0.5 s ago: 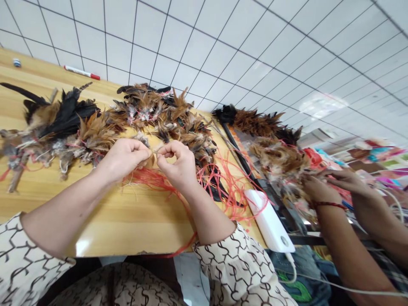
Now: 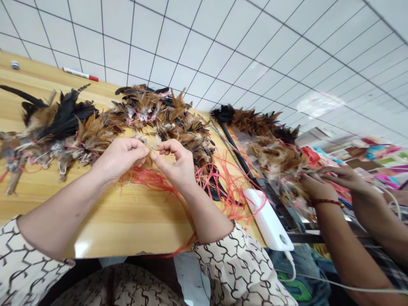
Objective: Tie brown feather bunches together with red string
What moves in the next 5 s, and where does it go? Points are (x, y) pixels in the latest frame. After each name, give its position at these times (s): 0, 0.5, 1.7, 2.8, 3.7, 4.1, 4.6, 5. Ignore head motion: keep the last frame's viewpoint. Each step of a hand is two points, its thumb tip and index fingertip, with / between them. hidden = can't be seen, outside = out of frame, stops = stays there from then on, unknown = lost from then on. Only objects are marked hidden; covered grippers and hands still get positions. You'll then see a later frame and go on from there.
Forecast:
small black feather bunch: (161, 134) (161, 134) (161, 134) (161, 134) (159, 140) (155, 151) (151, 162) (148, 160)
left hand: (148, 152)/(144, 160) (152, 152)/(144, 160) (150, 150)/(146, 159) (142, 142)/(138, 151) (146, 150)/(148, 154) (152, 149)/(161, 146) (156, 160)/(149, 169) (151, 156)/(145, 165)
right hand: (152, 152)/(157, 154) (156, 156)/(159, 158) (155, 152)/(157, 153) (166, 182)/(168, 181) (169, 146)/(168, 147) (161, 154)/(163, 158) (161, 152)/(163, 156) (156, 152)/(154, 151)

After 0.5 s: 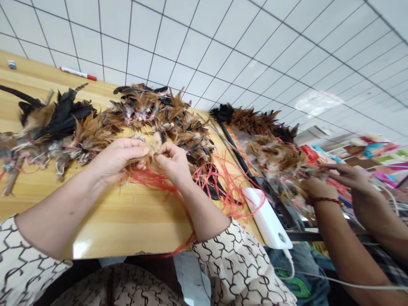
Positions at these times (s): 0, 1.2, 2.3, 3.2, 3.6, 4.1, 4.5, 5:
small brown feather bunch: (150, 156) (148, 155) (142, 149) stops
small black feather bunch: (162, 135) (162, 135) (162, 135) (158, 140) (153, 150) (149, 161) (146, 160) (148, 157)
left hand: (150, 151)/(142, 159) (148, 150)/(144, 159) (140, 142)/(136, 150) (144, 150)/(147, 154) (150, 149)/(159, 145) (154, 159)/(147, 169) (149, 155)/(143, 165) (149, 155)/(148, 165)
right hand: (155, 155)/(157, 157) (153, 151)/(155, 152) (164, 181)/(166, 181) (168, 145)/(167, 147) (159, 153)/(161, 157) (159, 151)/(161, 155) (154, 152)/(152, 150) (159, 147)/(162, 155)

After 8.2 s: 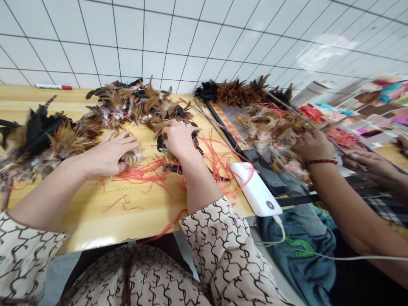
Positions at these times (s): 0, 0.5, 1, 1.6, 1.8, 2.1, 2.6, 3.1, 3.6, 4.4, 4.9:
small black feather bunch: (121, 146) (111, 146) stops
long dark feather bunch: (171, 136) (157, 124) (124, 175) (129, 177) (131, 174) (133, 174) (131, 176) (126, 176) (130, 176) (130, 174) (132, 171)
short red string: hidden hidden (106, 151) (103, 150) (103, 154) (113, 166) (102, 153) (104, 153) (113, 157) (111, 156) (116, 154)
left hand: (122, 161)/(139, 145) (115, 158)/(121, 153) (115, 152)/(112, 154) (111, 151)/(110, 157) (114, 155)/(112, 161) (121, 168)/(122, 174) (113, 158)/(112, 161) (110, 156)/(112, 161) (109, 158)/(111, 164) (106, 158)/(108, 159) (109, 155)/(113, 158)
right hand: (169, 135)/(162, 136) (162, 123)/(155, 122) (115, 160)/(116, 163) (118, 160)/(119, 169) (121, 157)/(119, 165) (119, 158)/(124, 168) (116, 160)/(118, 171) (112, 161)/(120, 170) (117, 157)/(119, 167) (120, 156)/(121, 166) (119, 153)/(125, 164)

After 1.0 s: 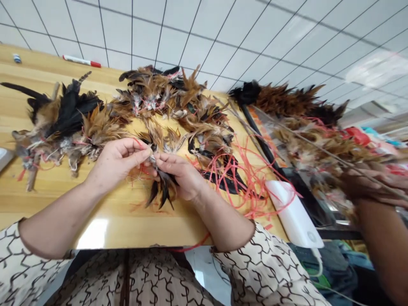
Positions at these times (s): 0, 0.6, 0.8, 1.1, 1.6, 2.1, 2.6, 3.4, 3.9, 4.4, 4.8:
long dark feather bunch: (161, 179) (165, 181) (167, 178) (171, 180) (171, 184) (163, 181) (165, 180) (167, 179) (168, 176) (163, 178) (162, 179)
short red string: (144, 148) (139, 146) (140, 150) (151, 168) (141, 150) (141, 149) (149, 155) (147, 155) (154, 153) (154, 153) (154, 156)
left hand: (155, 152)/(150, 152) (147, 148)/(147, 155) (151, 154)/(149, 161) (159, 170)/(160, 178) (153, 158)/(151, 162) (146, 154)/(148, 161) (145, 156)/(146, 164) (142, 155)/(144, 157) (147, 154)/(152, 158) (151, 158)/(154, 163) (149, 159)/(151, 164)
right hand: (152, 161)/(151, 163) (152, 159)/(154, 170) (155, 156)/(154, 165) (154, 158)/(160, 170) (154, 160)/(155, 173) (150, 161)/(154, 172) (153, 156)/(153, 168) (156, 155)/(156, 167) (158, 152)/(160, 165) (154, 156)/(159, 169) (152, 156)/(156, 168)

